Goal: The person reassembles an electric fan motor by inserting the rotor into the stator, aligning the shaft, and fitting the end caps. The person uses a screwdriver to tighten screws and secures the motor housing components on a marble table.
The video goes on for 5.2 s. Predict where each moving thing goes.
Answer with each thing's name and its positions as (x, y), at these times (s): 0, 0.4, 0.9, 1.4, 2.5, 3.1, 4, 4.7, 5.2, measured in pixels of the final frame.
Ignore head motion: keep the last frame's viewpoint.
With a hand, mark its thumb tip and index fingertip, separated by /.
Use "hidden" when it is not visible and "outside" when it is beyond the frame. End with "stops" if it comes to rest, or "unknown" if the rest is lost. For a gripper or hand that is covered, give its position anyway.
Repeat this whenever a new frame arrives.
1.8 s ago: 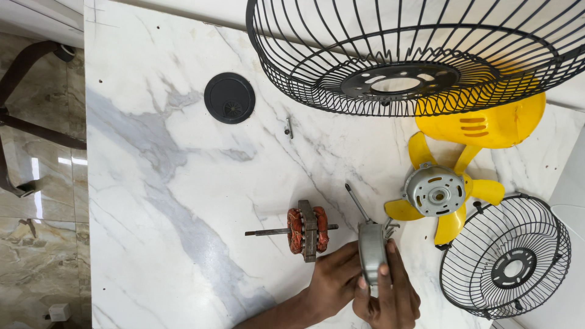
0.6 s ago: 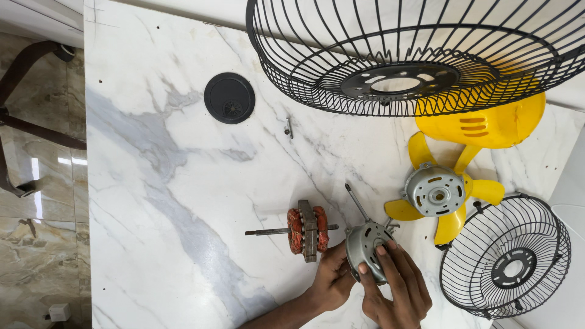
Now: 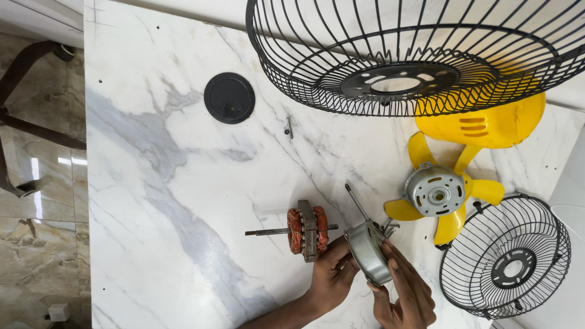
shallow grey metal rear motor end cap: (369, 253) (368, 261) (367, 262) (376, 264) (379, 261) (379, 254) (370, 235) (351, 230) (348, 223)
copper-wound stator with rotor shaft: (307, 230) (307, 230) (307, 230) (307, 230) (307, 230) (304, 222) (334, 242) (334, 253) (347, 251)
left hand: (362, 259)/(366, 246) (355, 254)/(358, 250) (352, 259)/(352, 260) (369, 270)/(365, 262) (371, 270)/(372, 261) (311, 255)/(324, 230) (346, 267)/(351, 250) (354, 267)/(362, 252) (363, 244)/(370, 229)
right hand: (375, 275)/(393, 253) (377, 283)/(392, 260) (368, 272)/(389, 260) (380, 268)/(400, 259) (386, 264)/(407, 254) (386, 257)/(408, 248) (368, 240)/(389, 227) (349, 252)/(368, 231) (369, 264)/(382, 244)

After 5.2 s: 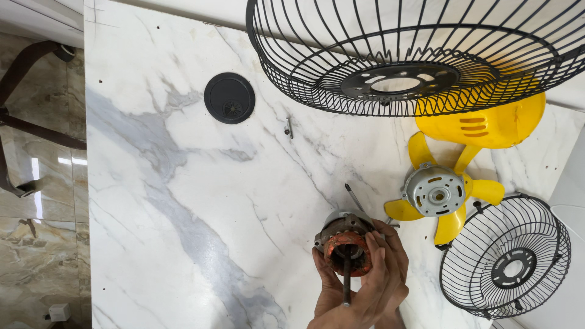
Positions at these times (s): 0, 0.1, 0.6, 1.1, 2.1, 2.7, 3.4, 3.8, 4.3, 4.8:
shallow grey metal rear motor end cap: (347, 222) (350, 222) (348, 237) (348, 236) (347, 235) (349, 235) (350, 234) (349, 234) (350, 233) (355, 229)
copper-wound stator with rotor shaft: (346, 249) (351, 252) (350, 270) (349, 271) (343, 270) (342, 267) (342, 264) (339, 260) (343, 261) (350, 255)
left hand: (362, 243)/(369, 228) (361, 244)/(369, 228) (325, 280)/(378, 264) (317, 289)/(378, 265) (342, 263)/(370, 238) (339, 261)/(364, 232) (344, 264)/(367, 232) (345, 257)/(362, 229) (341, 269)/(373, 242) (333, 262)/(385, 242)
right hand: (369, 263)/(381, 242) (379, 266)/(380, 240) (376, 271)/(375, 253) (345, 278)/(375, 256) (336, 275)/(366, 245) (344, 264)/(363, 235) (339, 269)/(360, 241) (352, 255)/(358, 234) (341, 269)/(367, 242) (348, 266)/(378, 240)

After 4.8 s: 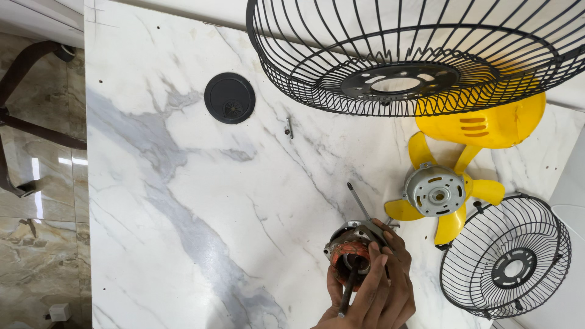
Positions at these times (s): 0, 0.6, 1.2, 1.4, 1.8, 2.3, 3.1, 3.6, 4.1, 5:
shallow grey metal rear motor end cap: (355, 230) (354, 230) (350, 230) (346, 234) (348, 245) (353, 256) (355, 253) (355, 252) (352, 249) (350, 249)
copper-wound stator with rotor shaft: (350, 256) (350, 258) (346, 258) (343, 262) (358, 278) (353, 279) (353, 281) (353, 279) (341, 278) (344, 284)
left hand: (333, 263)/(385, 243) (336, 260)/(379, 233) (325, 264)/(375, 236) (331, 264)/(379, 243) (370, 294)/(384, 265) (351, 311)/(361, 243) (358, 313)/(350, 255) (358, 309)/(346, 254) (340, 302)/(352, 261) (344, 305)/(358, 270)
right hand: (348, 267)/(379, 241) (351, 262)/(375, 238) (347, 262)/(374, 233) (346, 264)/(369, 236) (355, 262)/(364, 235) (358, 255)/(355, 234) (371, 251)/(353, 236) (380, 253)/(365, 238) (337, 265)/(361, 239) (340, 271)/(368, 254)

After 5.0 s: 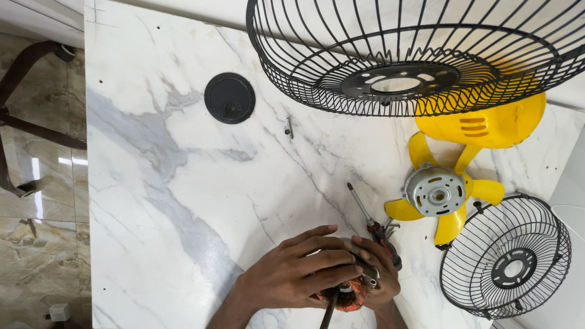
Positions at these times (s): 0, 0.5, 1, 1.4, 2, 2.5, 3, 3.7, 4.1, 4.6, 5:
shallow grey metal rear motor end cap: (349, 250) (352, 256) (347, 251) (341, 229) (341, 227) (342, 227) (341, 234) (319, 219) stops
copper-wound stator with rotor shaft: (343, 285) (346, 287) (350, 272) (341, 247) (343, 242) (344, 245) (349, 254) (327, 233) stops
left hand: (344, 306)/(357, 272) (344, 314)/(355, 259) (334, 298)/(343, 238) (324, 273)/(335, 220) (320, 265)/(333, 216) (320, 274)/(341, 225) (347, 265)/(349, 222) (331, 253)/(317, 202) (323, 254)/(320, 203) stops
right hand: (340, 271)/(368, 255) (346, 266)/(357, 244) (355, 261)/(356, 235) (324, 264)/(353, 212) (328, 256)/(363, 220) (331, 260)/(367, 222) (333, 268)/(383, 224) (393, 239)/(398, 234) (380, 234)/(390, 227) (403, 207)/(443, 195) (399, 208)/(451, 191)

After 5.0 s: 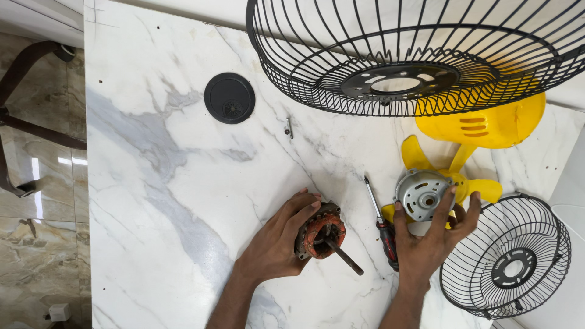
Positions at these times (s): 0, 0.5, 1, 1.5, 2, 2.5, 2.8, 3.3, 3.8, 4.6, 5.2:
copper-wound stator with rotor shaft: (322, 233) (320, 232) (323, 234) (327, 236) (325, 235) (328, 234) (330, 234) stops
slotted grey metal front motor end cap: (425, 196) (434, 243) (379, 264) (354, 251) (340, 242) (342, 242) (345, 243) (352, 248) stops
left hand: (320, 253)/(321, 201) (316, 242)/(313, 205) (312, 241)/(324, 209) (316, 246)/(331, 213) (321, 241)/(332, 216) (312, 235)/(330, 217) (317, 235)/(332, 219) (317, 234)/(331, 221) (321, 235)/(332, 223) (327, 241)/(339, 225) (331, 245)/(341, 229)
right hand: (397, 206)/(450, 189) (417, 267)/(459, 225) (361, 294)/(399, 242) (332, 271)/(376, 238) (325, 266)/(362, 224) (326, 267)/(363, 219) (330, 269)/(361, 222) (337, 273)/(370, 224) (336, 271)/(363, 228) stops

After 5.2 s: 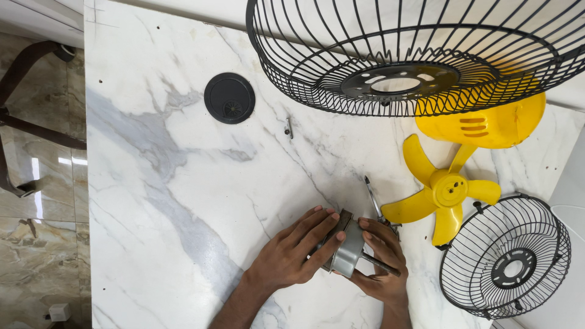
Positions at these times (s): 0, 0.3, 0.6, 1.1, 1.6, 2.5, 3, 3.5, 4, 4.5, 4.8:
shallow grey metal rear motor end cap: hidden hidden hidden hidden (327, 243) (352, 224) (348, 226) (339, 211) (325, 207) (337, 236) (339, 242)
copper-wound stator with rotor shaft: (335, 235) (335, 234) (335, 235) (336, 236) (337, 245) (354, 238) (346, 243) (341, 231) (332, 227) (335, 259) (333, 263)
slotted grey metal front motor end cap: (348, 249) (348, 248) (348, 248) (347, 249) (354, 258) (354, 258) (342, 257) (342, 246) (336, 241) (334, 273) (327, 276)
left hand: (331, 247)/(342, 231) (329, 245)/(341, 230) (325, 242)/(339, 227) (330, 246)/(343, 232) (335, 255)/(351, 243) (340, 286)/(332, 207) (325, 272)/(332, 208) (326, 257)/(320, 202) (337, 249)/(305, 204) (319, 279)/(333, 225) (321, 284)/(341, 226)
right hand: (334, 273)/(363, 234) (331, 273)/(362, 231) (338, 274)/(366, 227) (340, 282)/(365, 233) (357, 304)/(373, 224) (353, 275)/(380, 221) (338, 264)/(367, 214) (368, 258)/(382, 247) (342, 250)/(350, 242) (336, 276)/(364, 218) (329, 289)/(360, 234)

